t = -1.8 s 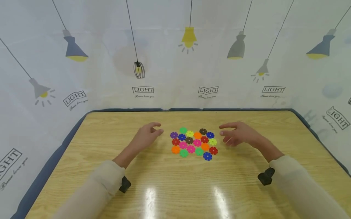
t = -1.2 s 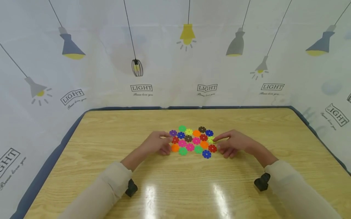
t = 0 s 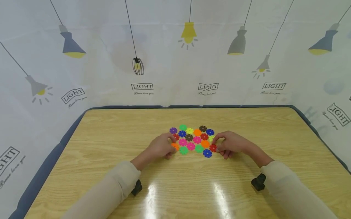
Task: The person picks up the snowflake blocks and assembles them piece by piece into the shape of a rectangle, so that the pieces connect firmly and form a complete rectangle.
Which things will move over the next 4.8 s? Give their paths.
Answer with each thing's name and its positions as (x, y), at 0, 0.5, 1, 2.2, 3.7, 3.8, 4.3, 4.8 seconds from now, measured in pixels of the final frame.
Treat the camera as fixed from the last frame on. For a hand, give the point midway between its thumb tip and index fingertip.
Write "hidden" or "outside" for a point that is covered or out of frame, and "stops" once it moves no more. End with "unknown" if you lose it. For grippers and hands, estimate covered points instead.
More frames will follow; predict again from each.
orange snowflake block: (175, 147) (172, 143) (176, 137) (185, 132) (177, 132) (176, 132) (173, 134) (173, 134)
red snowflake block: (213, 148) (215, 146) (212, 138) (195, 131) (184, 133) (182, 133) stops
left hand: (176, 146) (175, 146) (177, 140) (187, 135) (178, 136) (177, 136) (174, 138) (174, 138)
right hand: (213, 145) (217, 146) (212, 137) (195, 130) (209, 126) (211, 128) (213, 135) (212, 137)

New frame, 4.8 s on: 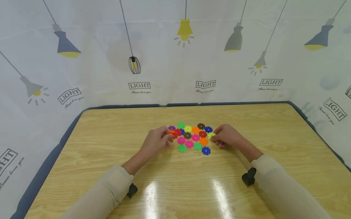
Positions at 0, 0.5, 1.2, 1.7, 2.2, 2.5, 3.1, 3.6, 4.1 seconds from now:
yellow snowflake block: (211, 136) (212, 131) (204, 126) (196, 127) (190, 127) (189, 127) (188, 127) (183, 125) (180, 124)
right hand: (210, 135) (211, 133) (204, 128) (197, 128) (191, 129) (191, 127) (190, 130) (198, 123) (207, 122)

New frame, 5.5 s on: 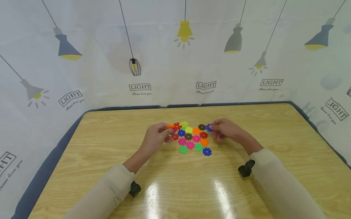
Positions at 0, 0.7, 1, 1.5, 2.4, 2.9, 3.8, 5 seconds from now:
orange snowflake block: (171, 127) (173, 126) (174, 126) hidden hidden hidden (167, 144) (164, 146)
red snowflake block: (177, 127) (180, 126) (180, 126) (180, 126) (179, 134) (177, 135) (172, 141) (169, 143)
yellow snowflake block: (184, 125) (187, 125) (187, 125) (187, 125) (184, 130) (182, 130) (177, 135) (173, 137)
blue snowflake block: (210, 128) (201, 125) (197, 124) (194, 125) (191, 126) (188, 127) (182, 128) (178, 130)
left hand: (174, 129) (176, 129) stops
right hand: (208, 128) (201, 125) (197, 125) (193, 126) (191, 127) (188, 128) (194, 123) (203, 134)

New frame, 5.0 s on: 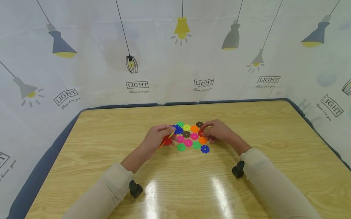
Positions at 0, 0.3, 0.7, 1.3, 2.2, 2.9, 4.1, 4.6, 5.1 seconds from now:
blue snowflake block: (175, 128) (176, 129) (177, 129) (180, 130) (183, 131) (181, 129) (171, 133) stops
red snowflake block: (201, 133) (203, 132) (206, 126) (197, 126) (189, 130) (187, 126) (176, 128) stops
left hand: (176, 128) (177, 129) (177, 129) (180, 130) (184, 132) (182, 129) (171, 132) stops
right hand: (201, 132) (202, 133) (204, 128) (196, 127) (189, 133) (192, 126) (202, 136) (202, 140) (204, 136)

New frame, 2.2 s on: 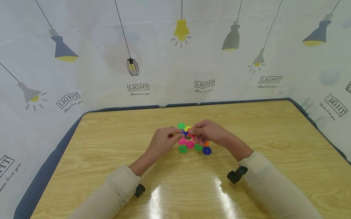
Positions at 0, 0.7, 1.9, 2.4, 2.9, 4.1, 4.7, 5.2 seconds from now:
blue snowflake block: (184, 133) (182, 130) (172, 134) (171, 135) (172, 134) (176, 137) stops
red snowflake block: (190, 131) (188, 128) (177, 130) (176, 131) (177, 130) (180, 130) (182, 132) (179, 130)
orange snowflake block: (207, 144) (207, 144) (207, 144) (205, 145) (206, 137) (187, 125) (186, 128) (183, 125)
left hand: (185, 133) (183, 130) (172, 134) (171, 135) (172, 134) stops
right hand: (190, 134) (193, 127) (203, 137) (204, 141) (205, 137) (187, 125) (186, 128) (185, 123)

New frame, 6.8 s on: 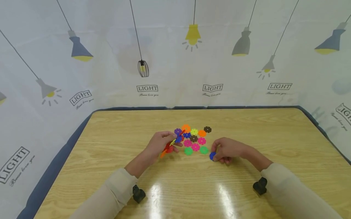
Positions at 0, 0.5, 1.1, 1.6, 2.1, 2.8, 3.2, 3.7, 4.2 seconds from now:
orange snowflake block: (163, 155) hidden hidden hidden hidden hidden hidden (162, 157) (162, 162)
red snowflake block: (168, 148) (167, 148) (169, 149) (169, 149) hidden hidden hidden hidden (167, 158)
yellow snowflake block: (172, 142) (172, 143) (174, 146) (174, 147) (177, 148) hidden hidden (175, 150) (174, 155)
blue snowflake block: (178, 139) (178, 139) (181, 141) (181, 142) (182, 144) (183, 144) (182, 143) (181, 147) (179, 150)
red snowflake block: (183, 133) (183, 134) (187, 138) (188, 139) (188, 142) (188, 144) (188, 143) (187, 142) (186, 148)
orange snowflake block: (186, 128) (189, 131) (193, 135) (193, 136) (194, 138) (195, 141) (194, 140) (193, 139) (192, 145)
blue snowflake block: (213, 156) (210, 141) (205, 133) (202, 133) (201, 135) (203, 140) (201, 138) (201, 137) (200, 142)
left hand: (178, 136) (179, 136) (181, 139) (181, 140) (183, 142) (184, 142) (183, 142) (185, 140) (185, 145)
right hand: (212, 154) (208, 141) (203, 133) (200, 134) (199, 134) (201, 139) (201, 138) (199, 136) (199, 141)

